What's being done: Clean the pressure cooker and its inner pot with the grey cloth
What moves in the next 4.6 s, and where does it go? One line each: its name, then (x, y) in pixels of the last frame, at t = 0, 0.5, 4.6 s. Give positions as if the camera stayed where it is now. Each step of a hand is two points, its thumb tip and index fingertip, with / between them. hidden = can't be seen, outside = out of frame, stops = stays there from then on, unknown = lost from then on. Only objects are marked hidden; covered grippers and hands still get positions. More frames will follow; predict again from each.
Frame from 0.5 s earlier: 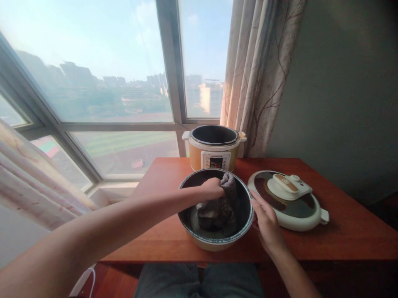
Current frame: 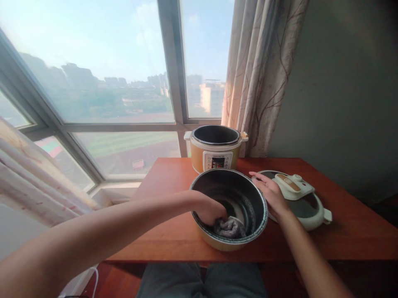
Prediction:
gold inner pot with black lining: (229, 209) (226, 208) (218, 206)
grey cloth: (216, 207) (213, 206) (228, 199)
right hand: (251, 179)/(249, 173) (257, 195)/(254, 186) (250, 199)/(251, 182)

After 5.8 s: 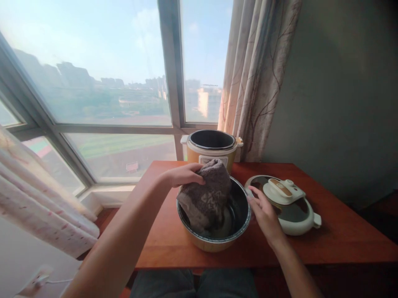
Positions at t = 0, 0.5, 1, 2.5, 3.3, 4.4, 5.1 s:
gold inner pot with black lining: (214, 215) (206, 207) (213, 207) (188, 201) stops
grey cloth: (205, 196) (243, 187) (308, 189) (207, 198) (196, 172) (198, 202) (189, 173)
left hand: (205, 186)/(212, 177) (253, 202)/(254, 194) (249, 239)/(239, 230) (202, 240)/(209, 229) (197, 235)/(205, 232) (191, 236)/(194, 244) (194, 234)/(199, 236)

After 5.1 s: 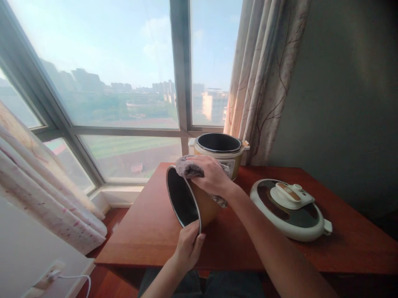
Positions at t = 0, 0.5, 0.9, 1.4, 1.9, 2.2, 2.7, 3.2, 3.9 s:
gold inner pot with black lining: (196, 199) (194, 196) (192, 192) (200, 203) (200, 201) (199, 201) (200, 192) (203, 210) (199, 204)
grey cloth: (199, 174) (197, 171) (203, 191) (199, 176) (194, 168) (200, 172) (205, 211) (204, 177) (200, 172)
left hand: (203, 233)/(208, 236) (198, 221)/(203, 228) (190, 196)/(197, 192) (202, 235)/(208, 223) (193, 242)/(202, 229) (192, 238)/(198, 228) (187, 219)/(195, 222) (202, 262)/(209, 248) (197, 236)/(204, 246)
right hand: (192, 175)/(185, 166) (190, 186)/(181, 165) (197, 221)/(191, 190) (184, 169)/(186, 170) (182, 164)/(185, 164) (189, 185)/(183, 165) (201, 242)/(191, 218) (192, 175)/(185, 174) (187, 182)/(181, 164)

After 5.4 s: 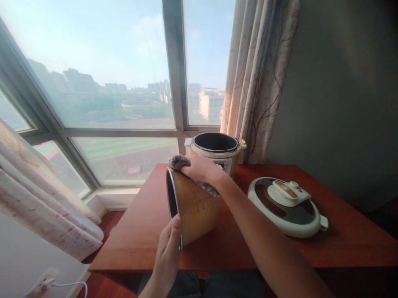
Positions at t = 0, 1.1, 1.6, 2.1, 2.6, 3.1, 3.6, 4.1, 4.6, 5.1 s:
gold inner pot with black lining: hidden (195, 200) (197, 199) (196, 194) (194, 197) (192, 195) (190, 192) (190, 188) (195, 205) (194, 196)
grey cloth: (192, 173) (190, 168) (196, 177) (198, 201) (195, 174) (190, 168) (197, 179) (202, 198) (200, 181) (195, 171)
right hand: (179, 166)/(181, 166) (179, 167)/(181, 166) (184, 196)/(180, 171) (190, 231)/(184, 203) (182, 166)/(180, 162) (179, 161)/(182, 163) (187, 203)/(185, 176) (194, 222)/(193, 197) (177, 174)/(177, 164) (175, 162)/(181, 160)

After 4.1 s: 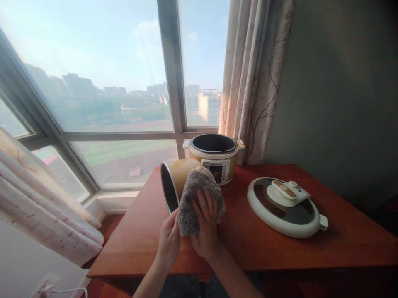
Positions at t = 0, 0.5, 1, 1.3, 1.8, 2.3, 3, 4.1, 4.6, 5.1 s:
gold inner pot with black lining: (188, 190) (192, 208) (192, 199) (191, 199) (188, 190) (188, 193) (195, 200) (195, 194) (188, 203) (185, 205)
grey cloth: (200, 200) (197, 183) (193, 173) (190, 172) (195, 195) (195, 180) (189, 171) (196, 196) (191, 180) (184, 174)
left hand: (184, 213)/(188, 218) (178, 222)/(182, 240) (177, 231)/(181, 241) (175, 231)/(179, 240) (181, 214)/(184, 214) (185, 209)/(198, 210) (187, 230)/(197, 229) (181, 215)/(184, 224) (181, 214)/(192, 217) (186, 240)/(194, 235)
right hand: (193, 225)/(190, 200) (175, 177)/(174, 166) (172, 165)/(179, 162) (170, 171)/(174, 163) (187, 224)/(185, 198) (184, 197)/(181, 175) (176, 163)/(180, 161) (189, 225)/(181, 200) (178, 180)/(173, 167) (168, 168)/(176, 160)

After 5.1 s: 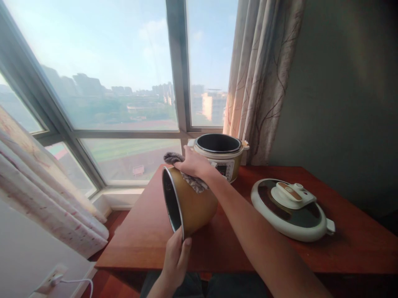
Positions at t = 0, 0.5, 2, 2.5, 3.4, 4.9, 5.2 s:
gold inner pot with black lining: (190, 202) (190, 202) (194, 199) (191, 202) hidden (179, 193) hidden
grey cloth: (188, 172) (189, 174) (191, 172) (193, 173) (202, 192) (196, 217) (202, 215)
left hand: (190, 236)/(198, 232) (184, 233)/(188, 244) (187, 236)/(194, 229) (189, 233)/(192, 242) unknown
right hand: (173, 166)/(181, 158) (174, 176)/(173, 165) (180, 163)/(184, 163) (181, 176)/(180, 162) (192, 211)/(189, 188) (187, 245)/(189, 220) (190, 246)/(201, 218)

